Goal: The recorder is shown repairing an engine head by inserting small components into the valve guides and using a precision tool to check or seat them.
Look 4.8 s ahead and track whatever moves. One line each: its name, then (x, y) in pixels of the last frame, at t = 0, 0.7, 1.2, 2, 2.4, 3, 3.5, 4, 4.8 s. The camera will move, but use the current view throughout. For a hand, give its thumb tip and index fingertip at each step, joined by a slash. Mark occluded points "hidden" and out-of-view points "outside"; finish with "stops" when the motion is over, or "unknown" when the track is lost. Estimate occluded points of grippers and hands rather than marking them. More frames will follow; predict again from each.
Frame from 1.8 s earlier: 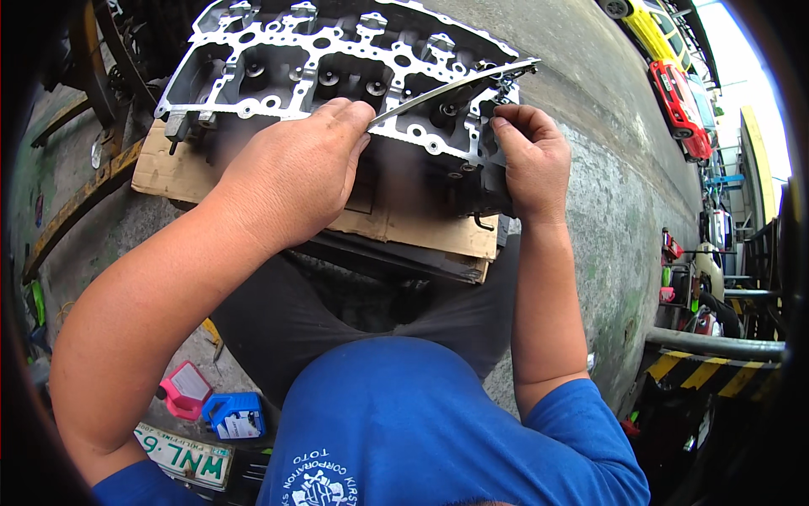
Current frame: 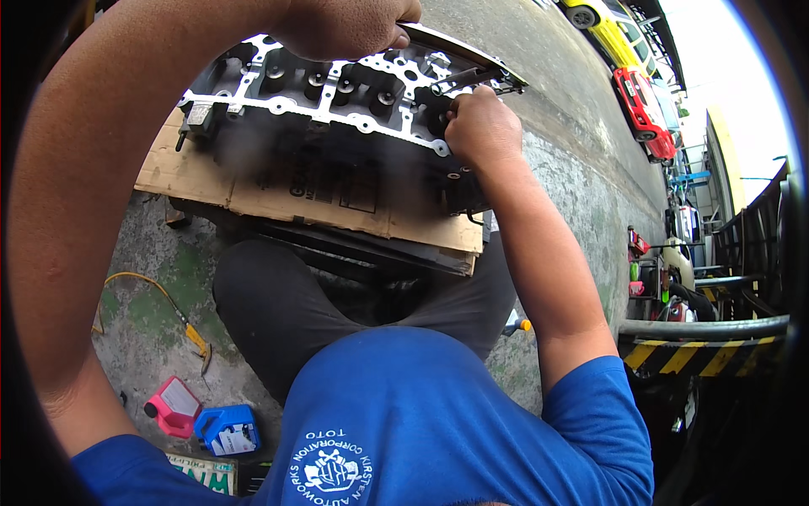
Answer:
metal valve spring compressor lever: (445, 44) (443, 49) (448, 46) (426, 28) (399, 47) (417, 47) stops
left hand: (391, 38)/(375, 42) (388, 46)/(380, 45) (396, 49)/(372, 45) outside (346, 16)/(350, 2) (428, 123)/(420, 119) (430, 118)/(421, 115) (435, 110)/(431, 103) (430, 118)/(429, 111)
right hand: (455, 120)/(459, 114) (456, 120)/(460, 116) (522, 142)/(498, 128) (469, 105)/(470, 93) (473, 97)/(464, 94) (473, 94)/(464, 91) stops

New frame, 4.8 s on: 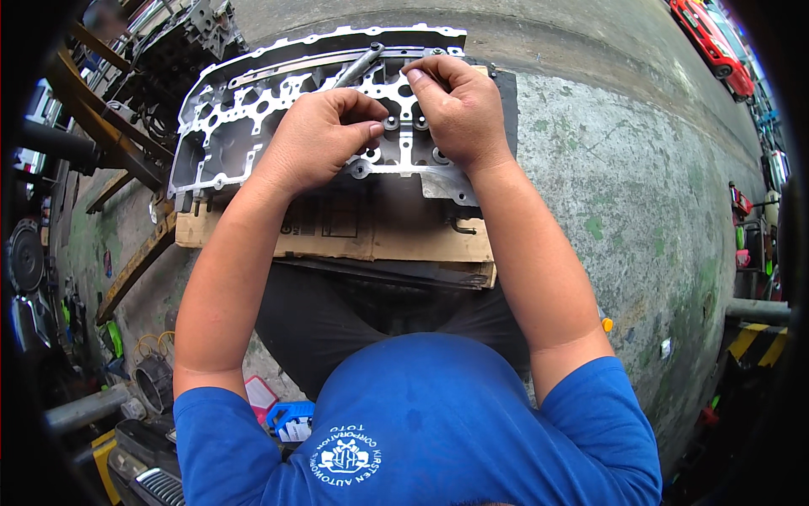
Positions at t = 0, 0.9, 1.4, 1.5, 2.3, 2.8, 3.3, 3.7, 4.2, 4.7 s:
left hand: (375, 127)/(380, 117) (327, 114)/(342, 107) (353, 135)/(352, 129) (363, 140)/(359, 133) (378, 127)/(373, 125) (379, 124)/(375, 126) (381, 124)/(374, 127) (262, 120)/(253, 111) (270, 124)/(259, 118) (272, 126)/(259, 118)
right hand: (412, 74)/(408, 76) (554, 172)/(548, 169) (546, 173)/(541, 170) (546, 173)/(540, 170) (544, 173)/(538, 171) (550, 170)/(544, 168) (556, 175)/(545, 172) (586, 176)/(578, 179) (554, 115)/(541, 109) (443, 116)/(428, 100)

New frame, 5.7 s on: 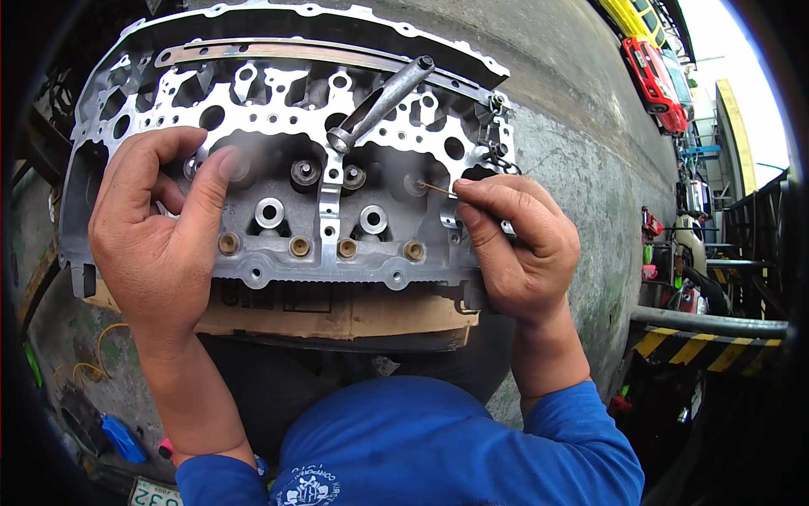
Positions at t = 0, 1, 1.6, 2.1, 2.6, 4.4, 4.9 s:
right hand: (467, 209)/(464, 188) (464, 204)/(463, 191) (463, 208)/(459, 192) (476, 208)/(475, 193) (471, 193)/(470, 179) (453, 186)/(451, 177) (456, 182)/(455, 171)

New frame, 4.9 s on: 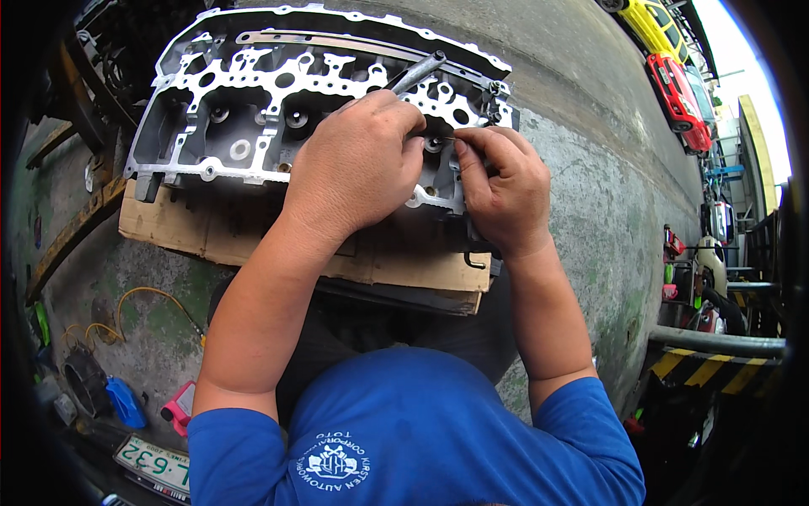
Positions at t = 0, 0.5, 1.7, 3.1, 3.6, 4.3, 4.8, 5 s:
right hand: (463, 144)/(462, 135) (460, 147)/(461, 140) (461, 148)/(459, 142) (460, 144)/(458, 139) (455, 140)/(453, 134) (482, 131)/(478, 126) (474, 130)/(471, 124) (471, 129)/(469, 123)

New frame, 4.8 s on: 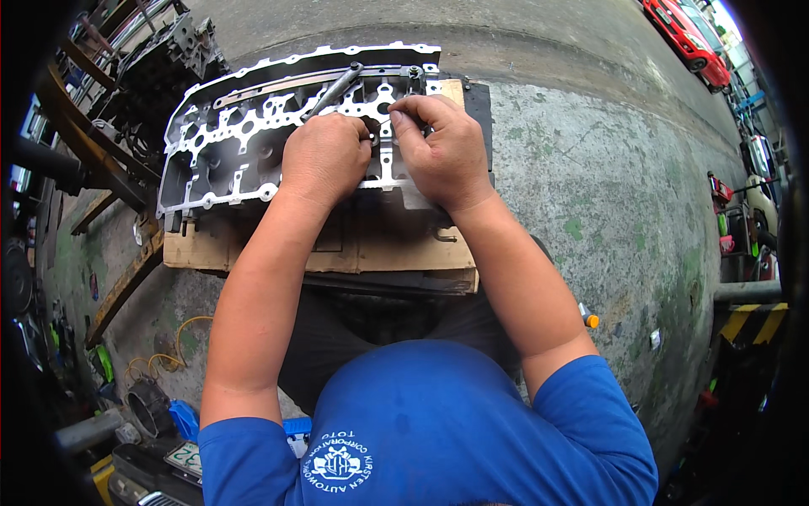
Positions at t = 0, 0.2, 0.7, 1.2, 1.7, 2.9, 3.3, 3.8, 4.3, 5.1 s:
left hand: (363, 144)/(359, 140) (359, 142)/(359, 141) (359, 141)/(358, 141) (361, 138)/(358, 138) (356, 139)/(356, 136) (366, 139)/(358, 140) (358, 144)/(354, 129) (268, 135)/(263, 125) (275, 140)/(268, 134) (276, 141)/(269, 137)
right hand: (398, 116)/(397, 112) (396, 116)/(395, 112) (397, 118)/(394, 117) (392, 117)/(394, 112) (392, 118)/(393, 113) (396, 117)/(393, 117) (391, 127)/(391, 124) stops

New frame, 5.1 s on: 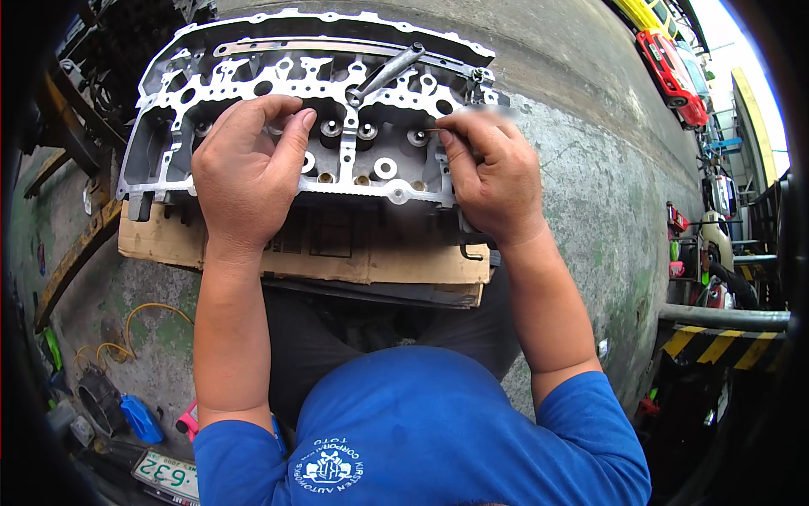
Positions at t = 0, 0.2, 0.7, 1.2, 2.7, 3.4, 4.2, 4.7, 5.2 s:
metal valve spring compressor lever: (358, 48) (358, 48) (358, 48) (342, 65) (379, 89) (378, 98) (381, 105) (382, 107) (390, 101)
thin wooden pick: (431, 130) (443, 124) (454, 145) (488, 159) hidden hidden hidden hidden hidden
left hand: (305, 115)/(295, 108) (297, 121)/(288, 113) (275, 138)/(269, 126) (224, 75)/(245, 40) (282, 174)/(285, 147) (282, 194)/(287, 172) (293, 200)/(300, 175) (302, 205)/(304, 173) (305, 192)/(304, 174)
right hand: (446, 136)/(446, 131) (465, 133)/(463, 124) (479, 157)/(479, 142) (514, 161)/(513, 143) (425, 106)/(427, 87) (428, 113)/(430, 94) (428, 115)/(430, 98) (430, 115)/(432, 99) (435, 124)/(437, 93)

